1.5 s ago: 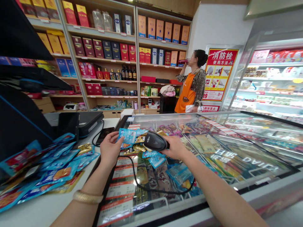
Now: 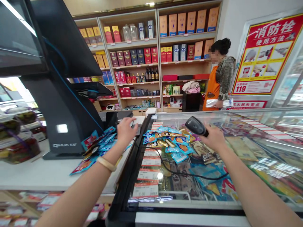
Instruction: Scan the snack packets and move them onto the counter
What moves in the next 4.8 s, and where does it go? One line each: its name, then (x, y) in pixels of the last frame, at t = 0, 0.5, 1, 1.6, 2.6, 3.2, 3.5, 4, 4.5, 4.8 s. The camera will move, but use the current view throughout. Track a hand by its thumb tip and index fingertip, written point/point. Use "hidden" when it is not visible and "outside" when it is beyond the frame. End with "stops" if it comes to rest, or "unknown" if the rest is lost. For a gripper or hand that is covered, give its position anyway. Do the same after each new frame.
black handheld barcode scanner: (196, 127) (192, 129) (191, 128) (183, 133) (178, 136) (178, 136) (190, 126) (201, 125) (197, 126) (194, 128)
blue and red snack packet: (90, 140) (89, 139) (93, 125) (152, 128) (155, 131) (155, 131) (157, 127) hidden hidden hidden
left hand: (136, 124)/(136, 120) (91, 143)/(83, 144) (92, 129)/(88, 130) (148, 129)/(148, 126) (151, 132)/(152, 127) (151, 132)/(152, 127) (153, 128)/(152, 124) (176, 131)/(177, 127) (111, 131)/(109, 127) (101, 137)/(100, 140)
right hand: (198, 134)/(198, 128) (195, 137)/(194, 130) (194, 136)/(193, 131) (187, 141)/(185, 134) (182, 145)/(182, 138) (182, 144)/(182, 139) (193, 135)/(193, 129) (203, 132)/(205, 129) (199, 133)/(200, 128) (197, 135)/(197, 130)

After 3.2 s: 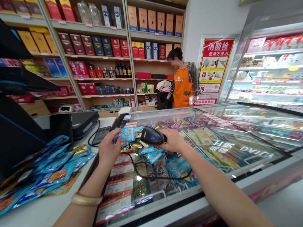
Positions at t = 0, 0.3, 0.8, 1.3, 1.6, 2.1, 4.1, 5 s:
black handheld barcode scanner: (152, 136) (164, 124) (174, 122) (170, 124) (168, 126) (165, 126) (173, 120) (171, 123)
light blue snack packet: hidden hidden hidden hidden hidden (80, 130) (141, 129) (146, 130)
left hand: (121, 136)/(123, 131) (123, 132)/(123, 127) (151, 132)/(152, 127) (59, 144)/(56, 138) (39, 155)/(39, 159) (69, 131)/(72, 131) (138, 129)/(140, 125) (58, 135)/(57, 137)
right hand: (156, 144)/(157, 138) (167, 133)/(166, 128) (175, 129)/(177, 126) (172, 130)/(173, 126) (171, 132)/(171, 128) (169, 133)/(168, 127) (175, 127)/(176, 123) (173, 129)/(173, 124)

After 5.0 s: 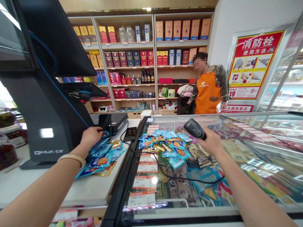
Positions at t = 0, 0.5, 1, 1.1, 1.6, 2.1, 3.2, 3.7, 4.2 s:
black handheld barcode scanner: (195, 129) (192, 129) (190, 129) (188, 130) (177, 140) (174, 145) (183, 134) (200, 124) (199, 125)
blue and red snack packet: hidden (102, 130) (133, 130) (138, 135) (141, 140) (144, 141) (147, 141) hidden hidden
left hand: (104, 129)/(103, 131) (99, 128)/(100, 128) (137, 129)/(137, 126) (144, 136)/(145, 130) (150, 141)/(152, 135) (152, 142)/(155, 136) (153, 142)/(154, 136) (168, 130)/(169, 126) (159, 133)/(160, 130)
right hand: (197, 136)/(197, 130) (195, 138)/(194, 132) (193, 138)/(192, 132) (192, 138)/(191, 134) (181, 148)/(180, 142) (181, 152)/(174, 143) (187, 142)/(185, 136) (203, 132)/(204, 129) (200, 133)/(201, 128)

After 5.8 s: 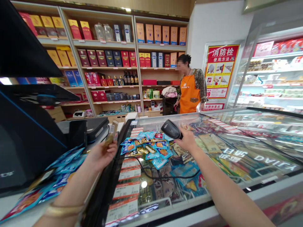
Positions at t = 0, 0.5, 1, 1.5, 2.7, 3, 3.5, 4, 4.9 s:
black handheld barcode scanner: (171, 130) (162, 138) (159, 140) (159, 139) (178, 127) (175, 129) (172, 133) (170, 133) (167, 134)
gold snack packet: (112, 133) (135, 137) (138, 140) (138, 140) (156, 134) stops
blue snack packet with dark label: hidden hidden hidden hidden hidden hidden hidden (74, 142) (130, 139)
left hand: (113, 142)/(116, 134) (130, 139)/(138, 138) (133, 142)/(141, 139) (133, 142)/(141, 139) (145, 135)/(144, 129) (88, 141)/(85, 136) (62, 160)/(59, 165) (66, 141)/(69, 140) (125, 138)/(129, 138)
right hand: (175, 137)/(173, 133) (167, 145)/(165, 141) (163, 148)/(161, 143) (164, 148)/(161, 143) (179, 134)/(180, 130) (178, 136)/(177, 131) (174, 140)/(173, 134) (173, 139)/(172, 134) (171, 141)/(169, 136)

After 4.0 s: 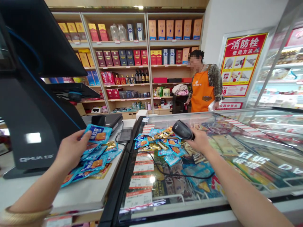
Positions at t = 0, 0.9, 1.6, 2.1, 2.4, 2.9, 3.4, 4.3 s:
black handheld barcode scanner: (183, 131) (179, 131) (172, 139) (170, 142) (170, 142) (186, 127) (190, 123) (185, 129)
blue snack packet with dark label: (97, 134) (144, 134) (147, 136) (146, 138) (146, 138) (148, 131) (170, 132) (170, 134)
left hand: (91, 132)/(93, 131) (139, 133)/(142, 133) (147, 137)/(141, 135) (146, 137)/(144, 136) (147, 138)/(144, 137) (149, 132)/(148, 129) (168, 137)/(172, 131) unknown
right hand: (186, 137)/(184, 132) (183, 139)/(182, 134) (176, 147)/(175, 142) (176, 149)/(174, 143) (176, 149)/(173, 142) (188, 134)/(188, 130) (192, 131)/(194, 128) (189, 136)/(188, 131)

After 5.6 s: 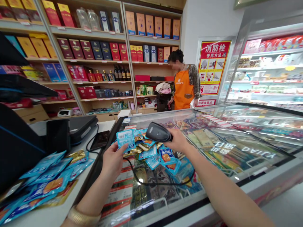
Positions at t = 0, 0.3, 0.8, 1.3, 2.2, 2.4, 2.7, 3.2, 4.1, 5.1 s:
black handheld barcode scanner: (158, 133) (151, 140) (149, 140) (150, 140) (177, 119) (177, 119) (175, 120) (173, 122) (165, 128) (152, 143)
light blue snack packet: (125, 139) (123, 140) (122, 138) (123, 139) (135, 132) hidden hidden hidden hidden hidden
light blue snack packet: hidden hidden hidden hidden hidden hidden hidden hidden (53, 151) (122, 141)
left hand: (129, 143)/(125, 141) (128, 143)/(123, 141) (128, 143)/(125, 141) (129, 142)/(125, 142) (137, 136)/(137, 135) (143, 136)/(147, 134) (145, 138)/(151, 132) (79, 150)/(76, 144) (56, 157)/(47, 152) (123, 138)/(118, 136)
right hand: (162, 141)/(160, 137) (156, 150)/(151, 144) (153, 151)/(148, 146) (153, 151)/(148, 146) (177, 126)/(179, 123) (178, 127)/(180, 124) (177, 127)/(179, 124) (174, 130)/(176, 127) (168, 136)/(167, 131) (158, 150)/(154, 143)

